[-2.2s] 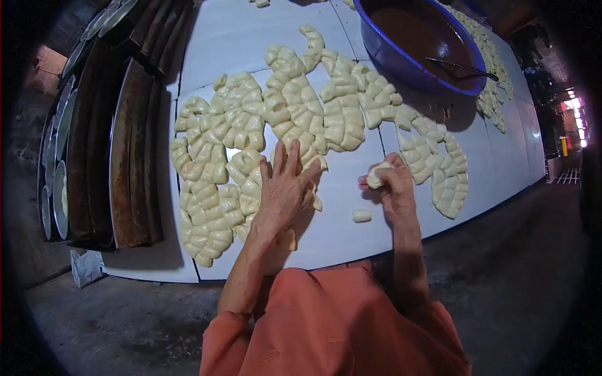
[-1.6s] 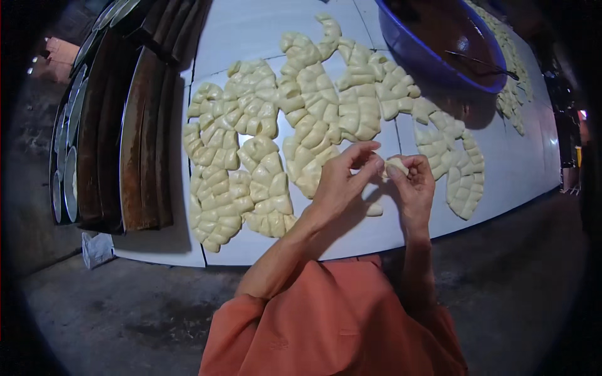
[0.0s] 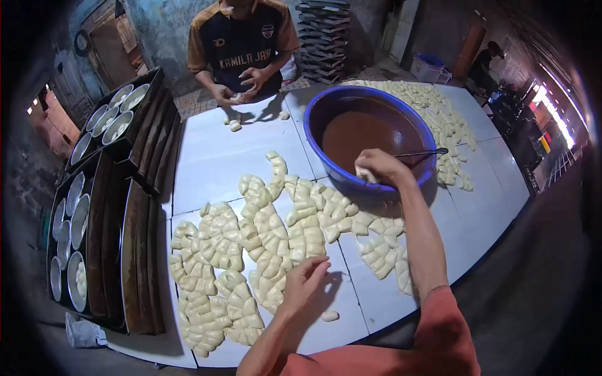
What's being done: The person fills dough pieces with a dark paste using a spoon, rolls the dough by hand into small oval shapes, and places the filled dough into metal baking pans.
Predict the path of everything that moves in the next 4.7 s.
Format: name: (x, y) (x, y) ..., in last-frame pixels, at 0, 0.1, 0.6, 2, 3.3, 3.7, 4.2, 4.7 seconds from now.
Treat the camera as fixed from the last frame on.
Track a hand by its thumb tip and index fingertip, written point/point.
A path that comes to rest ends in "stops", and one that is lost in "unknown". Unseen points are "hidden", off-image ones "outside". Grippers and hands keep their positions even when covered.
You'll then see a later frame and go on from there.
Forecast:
pale dough piece: (367, 174) (366, 174) (330, 255) (306, 270) (331, 303) stops
pale dough piece: hidden hidden hidden hidden hidden (276, 298) (282, 297) (331, 280)
left hand: (327, 265)/(329, 260) (332, 253)/(334, 245) (311, 253)/(321, 252) (308, 258)/(311, 257) (276, 294)/(277, 286) (274, 313)/(269, 303) (275, 315)/(271, 296) (307, 306)/(295, 283)
right hand: (357, 167)/(357, 170) (359, 158)/(359, 164) (342, 243)/(338, 236) (316, 276)/(312, 262) (337, 307)/(338, 294) (285, 313)/(279, 296) (293, 302)/(292, 291) (336, 278)/(331, 273)

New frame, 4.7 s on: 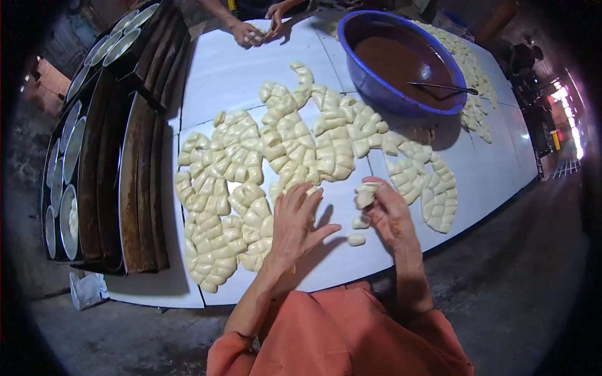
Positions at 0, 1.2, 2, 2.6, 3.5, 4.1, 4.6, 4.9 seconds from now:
pale dough piece: (360, 223) (360, 223) (360, 223) (360, 223) (360, 223) (347, 231) stops
pale dough piece: (366, 195) (397, 99) (359, 157) (344, 173) (355, 207) (361, 227) stops
pale dough piece: hidden hidden hidden hidden (311, 196) (311, 196) (328, 204) (349, 208)
left hand: (336, 225)/(324, 197) (367, 172)/(363, 163) (342, 157)/(344, 154) (340, 159)/(341, 157) (327, 226)/(323, 219) (341, 245)/(336, 232) (301, 213)/(298, 192) (347, 211)/(339, 201)
right hand: (373, 192)/(365, 187) (392, 98)/(392, 97) (364, 166)/(365, 144) (349, 184)/(347, 169) (354, 229)/(346, 218) (363, 220)/(362, 210) (338, 206)/(340, 201) (361, 207)/(356, 183)

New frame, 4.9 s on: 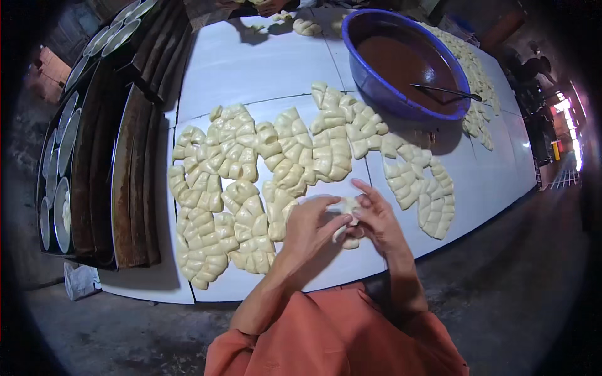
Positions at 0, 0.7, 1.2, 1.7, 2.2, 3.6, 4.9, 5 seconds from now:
pale dough piece: (345, 211) (389, 164) (398, 100) (399, 129) (373, 149) (370, 245) (363, 243) (363, 243)
pale dough piece: hidden hidden hidden (293, 211) (293, 211) (293, 211) (358, 211) (354, 211)
left hand: (343, 213)/(335, 203) (408, 182)/(381, 138) (369, 171)/(365, 163) (385, 131)/(394, 135) (368, 154)/(363, 145) (338, 229)/(334, 219) (296, 222)/(291, 199) (328, 224)/(320, 204)
right hand: (357, 209)/(353, 185) (403, 147)/(398, 141) (398, 101)/(397, 100) (407, 117)/(404, 114) (375, 162)/(376, 151) (373, 244)/(374, 231) (360, 212)/(358, 196) (356, 214)/(353, 195)

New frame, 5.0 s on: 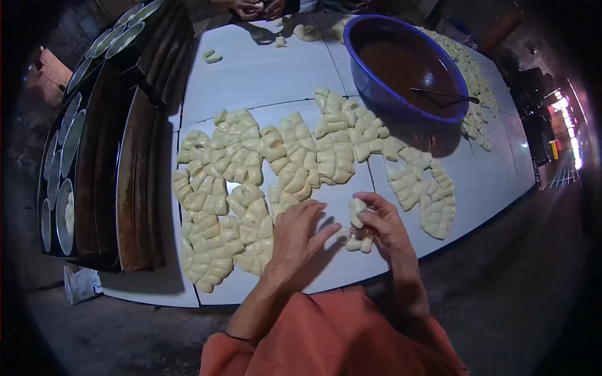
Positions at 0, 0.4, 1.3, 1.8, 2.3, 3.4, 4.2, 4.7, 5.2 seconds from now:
pale dough piece: (357, 212) (369, 189) (388, 98) (383, 134) (349, 168) (346, 252) (344, 251) hidden hidden
left hand: (333, 225)/(325, 207) (361, 180)/(358, 171) (364, 171)/(361, 164) (369, 139)/(381, 143) (350, 171)/(346, 164) (339, 239)/(340, 235) (338, 255)/(335, 227) (309, 246)/(306, 221) (289, 232)/(292, 211)
right hand: (360, 215)/(357, 197) (364, 196)/(371, 182) (388, 102)/(388, 103) (397, 121)/(392, 116) (355, 176)/(355, 168) (348, 257)/(351, 250) (359, 240)/(365, 231) (332, 244)/(336, 231) (312, 215)/(306, 211)

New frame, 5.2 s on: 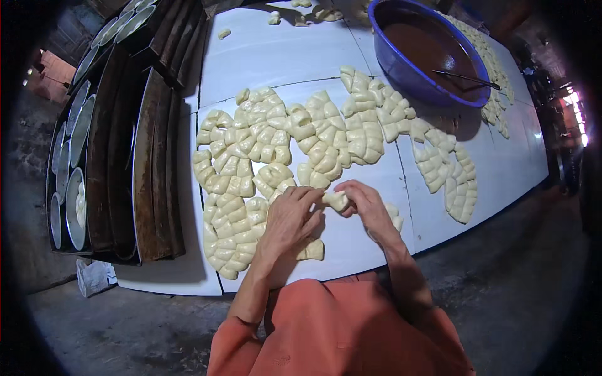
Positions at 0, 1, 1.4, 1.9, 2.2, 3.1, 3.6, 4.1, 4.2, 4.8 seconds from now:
pale dough piece: (336, 199) (386, 173) (430, 143) (437, 95) (438, 76) (397, 149) (399, 169) (397, 215) (405, 227) (385, 237)
left hand: (318, 214)/(321, 192) (384, 183)/(377, 172) (444, 155)/(426, 122) (403, 142)/(400, 137) (412, 134)/(410, 133) (391, 140)/(387, 137) (390, 166)/(393, 161) (392, 207)/(389, 198) (388, 224)/(384, 200) (361, 234)/(378, 199)
right hand: (341, 196)/(334, 192) (394, 177)/(394, 171) (439, 133)/(434, 132) (421, 82)/(418, 83) (436, 64)/(434, 68) (394, 151)/(392, 144) (398, 169)/(403, 161) (398, 227)/(403, 212) (405, 236)/(412, 224) (388, 238)/(398, 232)

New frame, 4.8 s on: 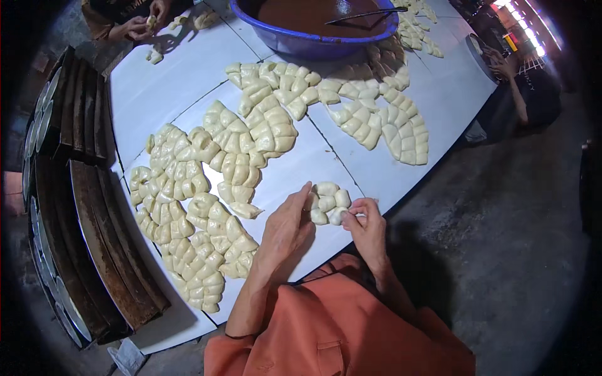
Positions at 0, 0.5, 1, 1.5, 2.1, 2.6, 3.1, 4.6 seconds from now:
cluster of oval dough rolls: (327, 202) (329, 203) (321, 209) (75, 288) (59, 229) (50, 244) stops
pale dough piece: hidden hidden hidden hidden hidden hidden (270, 256) (299, 200)
left hand: (309, 224)/(309, 184) (318, 233)/(307, 185) (316, 222)/(304, 194) (92, 301)/(61, 278) (71, 246)/(65, 230) (53, 261)/(32, 234) (232, 307)/(210, 279) (300, 216)/(292, 204)
right hand: (343, 214)/(352, 204) (351, 203)/(357, 188) (329, 205)/(321, 190) (80, 271)/(69, 246) (57, 214)/(60, 207) (75, 190)/(79, 171) (274, 268)/(270, 245) (309, 201)/(295, 178)

